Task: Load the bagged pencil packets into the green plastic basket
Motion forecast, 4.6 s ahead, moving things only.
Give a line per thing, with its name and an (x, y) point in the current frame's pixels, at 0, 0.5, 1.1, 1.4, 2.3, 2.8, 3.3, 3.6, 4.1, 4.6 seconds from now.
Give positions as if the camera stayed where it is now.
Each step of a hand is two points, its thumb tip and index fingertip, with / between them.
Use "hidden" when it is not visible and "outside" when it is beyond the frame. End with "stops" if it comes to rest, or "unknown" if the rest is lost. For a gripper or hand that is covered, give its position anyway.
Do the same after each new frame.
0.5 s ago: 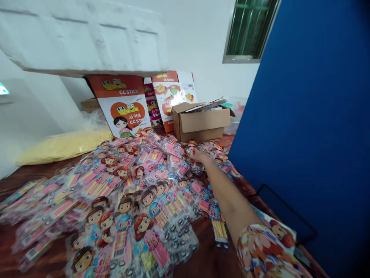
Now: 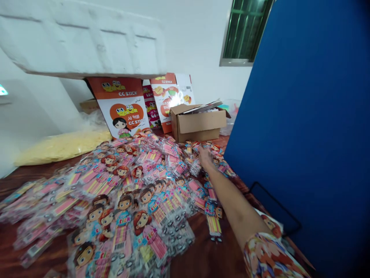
red-haired girl pencil packet: hidden (187, 215) outside outside outside outside stops
small bunch of cartoon pencil packets: hidden hidden (197, 249) (202, 255) (212, 260) (202, 257) (201, 265) (206, 257) (204, 258) (203, 261)
right hand: (201, 153)/(198, 148) (210, 216)/(192, 211) (207, 267)/(207, 252) outside/(205, 256) outside (216, 266)/(211, 252) (217, 274)/(208, 260) (220, 265)/(208, 243) (219, 262)/(212, 247) (218, 268)/(211, 257)

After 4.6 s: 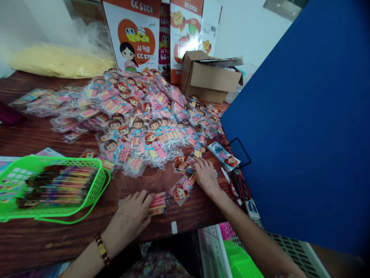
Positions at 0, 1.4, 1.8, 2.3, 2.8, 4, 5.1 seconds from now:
thick stack of bagged pencil packets: (152, 204) (152, 204) (152, 204) (152, 203) (152, 204) (157, 210) (155, 200)
red-haired girl pencil packet: (183, 188) (186, 193) (181, 197) hidden hidden hidden hidden
small bunch of cartoon pencil packets: (187, 165) (202, 167) (202, 167) (205, 167) (203, 174) (172, 173) hidden
left hand: (145, 212)/(153, 199) (146, 211)/(153, 198) (145, 210)/(152, 199) (145, 211)/(153, 198) (145, 211)/(153, 197) (151, 218)/(160, 203) (150, 207)/(156, 188)
right hand: (196, 169)/(192, 165) (199, 189)/(188, 185) (192, 189)/(187, 185) (204, 172)/(208, 164) (209, 179)/(208, 172) (177, 181)/(179, 173) (178, 171)/(174, 165)

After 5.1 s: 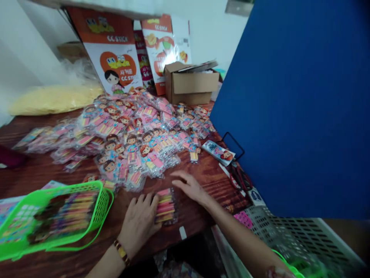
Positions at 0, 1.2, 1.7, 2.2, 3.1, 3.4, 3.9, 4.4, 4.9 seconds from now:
thick stack of bagged pencil packets: (160, 208) (158, 212) (159, 211) (159, 211) (159, 210) (159, 212) (158, 211) (158, 217) (149, 198)
bunch of pink pencil packets: hidden (197, 163) (198, 165) (198, 163) (193, 165) (201, 157) (184, 178) (175, 178) (182, 201)
left hand: (156, 216)/(159, 196) (151, 221)/(155, 203) (151, 222)/(156, 203) (151, 222)/(157, 203) (152, 222)/(157, 203) (153, 222)/(157, 203) (156, 224)/(156, 205) (155, 232)/(156, 209) (155, 204)/(143, 195)
right hand: (176, 175)/(172, 171) (208, 174)/(197, 168) (205, 179)/(205, 172) (201, 159)/(210, 159) (188, 165)/(191, 162) (196, 154)/(197, 151) (179, 178)/(184, 170) (172, 175)/(173, 160) (180, 194)/(183, 189)

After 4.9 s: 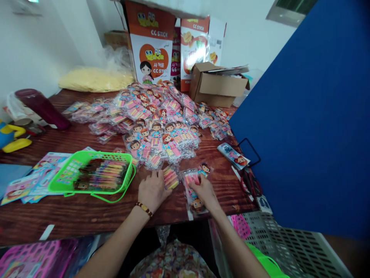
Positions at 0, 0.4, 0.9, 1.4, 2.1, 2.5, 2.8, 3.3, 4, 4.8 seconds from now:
green plastic basket: (94, 173) (94, 173) (94, 173) (94, 173) (94, 173) (94, 173) (94, 173) (94, 173) (102, 185) (109, 188)
thick stack of bagged pencil packets: (166, 180) (165, 178) (166, 180) (167, 182) (171, 182) (172, 189) (165, 190) (166, 189) (170, 175) (106, 183)
bunch of pink pencil packets: (194, 190) (179, 192) (174, 190) hidden hidden hidden hidden hidden hidden hidden
right hand: (192, 183)/(195, 179) (181, 187)/(185, 182) (178, 185)/(181, 181) (176, 187)/(179, 179) (180, 190)/(182, 180) (174, 199)/(169, 169) (175, 198)/(173, 179) (178, 195)/(170, 179) (169, 180)/(175, 160) (110, 194)/(123, 169)

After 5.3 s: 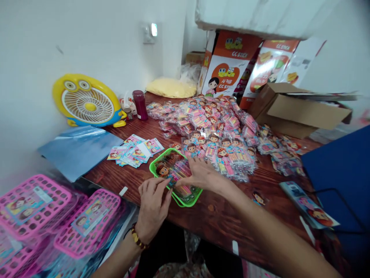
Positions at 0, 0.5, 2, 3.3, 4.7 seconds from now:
green plastic basket: (175, 178) (177, 177) (176, 176) (172, 175) (167, 161)
thick stack of bagged pencil packets: (175, 172) (178, 175) (178, 177) (177, 176) (167, 163)
handful of cartoon pencil packets: hidden hidden hidden (221, 166) (225, 199)
left hand: (168, 190)/(170, 180) (171, 182)/(171, 169) (176, 184)/(174, 168) (173, 171)/(177, 161) (189, 209)/(192, 202)

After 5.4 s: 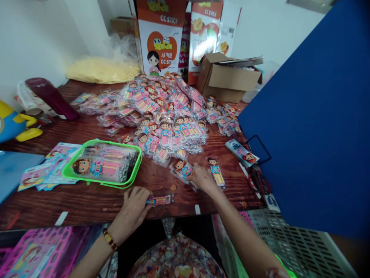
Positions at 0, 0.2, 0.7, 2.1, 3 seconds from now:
thin stack of bagged pencil packets: (157, 201) (162, 200) (168, 192) (176, 185) hidden
handful of cartoon pencil packets: (186, 172) (183, 175) (207, 170) hidden hidden
left hand: (148, 202)/(151, 200) (152, 199)/(156, 198) (158, 189)/(162, 191) (169, 185)/(171, 179) (167, 187)/(173, 182)
right hand: (186, 178)/(190, 168) (188, 179)/(189, 172) (205, 170)/(205, 165) (187, 186)/(182, 179) (179, 181)/(177, 178)

